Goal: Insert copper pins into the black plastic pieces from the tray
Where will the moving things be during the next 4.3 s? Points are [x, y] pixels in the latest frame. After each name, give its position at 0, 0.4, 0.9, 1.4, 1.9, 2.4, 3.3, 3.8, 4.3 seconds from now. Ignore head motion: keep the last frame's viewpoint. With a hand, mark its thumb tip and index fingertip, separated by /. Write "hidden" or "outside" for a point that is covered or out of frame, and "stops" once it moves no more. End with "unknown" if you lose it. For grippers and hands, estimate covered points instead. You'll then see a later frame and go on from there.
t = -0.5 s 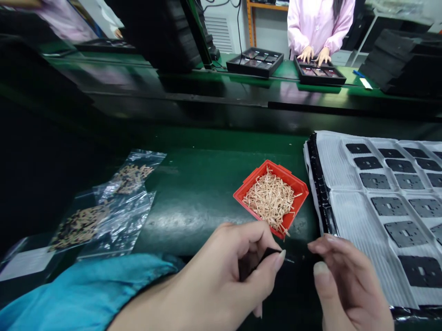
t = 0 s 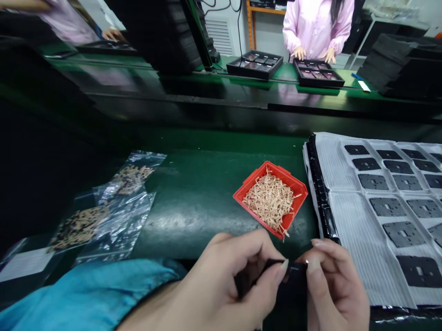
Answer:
left hand: [284, 270]/[272, 289] [304, 262]/[274, 275] [300, 263]/[270, 275] [273, 258]/[272, 284] [277, 262]/[273, 289] [279, 256]/[268, 282] [275, 258]/[267, 286] [278, 259]/[269, 283] [270, 268]/[266, 289]
right hand: [312, 259]/[316, 243] [306, 260]/[319, 244] [311, 267]/[332, 269] [298, 261]/[307, 237] [296, 252]/[299, 255] [303, 254]/[303, 263] [296, 252]/[304, 263] [299, 265]/[307, 254] unknown

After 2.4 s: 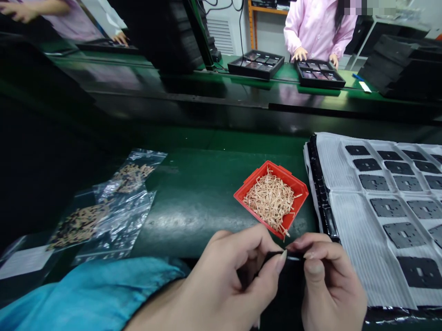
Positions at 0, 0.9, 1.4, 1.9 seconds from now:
left hand: [280, 256]/[269, 282] [276, 258]/[268, 286] [279, 258]/[270, 283] [271, 268]/[267, 289]
right hand: [304, 254]/[304, 262] [297, 252]/[305, 262] [300, 265]/[308, 254] unknown

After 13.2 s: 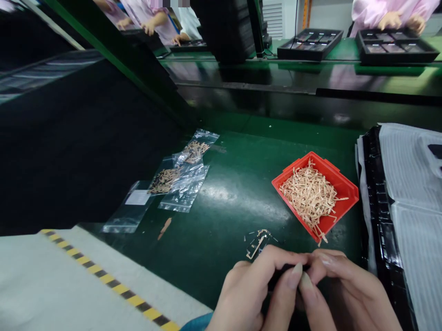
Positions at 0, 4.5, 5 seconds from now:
black plastic piece: hidden [284, 129] [295, 120]

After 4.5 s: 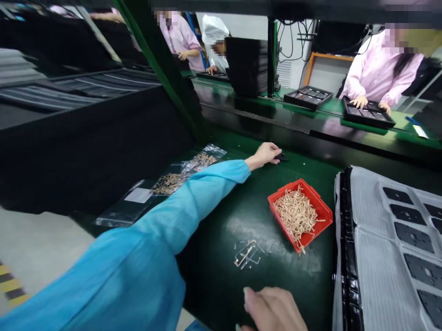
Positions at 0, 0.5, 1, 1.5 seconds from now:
black plastic piece: [282, 157] [292, 156] stops
black plastic piece: hidden [231, 231] [236, 231] [256, 256]
left hand: [287, 145]/[283, 142] [243, 232]/[240, 234] [239, 230]/[238, 230] [245, 238]/[252, 246]

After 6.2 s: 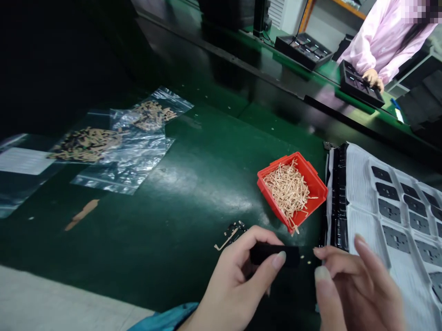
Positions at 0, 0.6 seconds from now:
left hand: [284, 249]/[280, 255] [289, 263]/[295, 264]

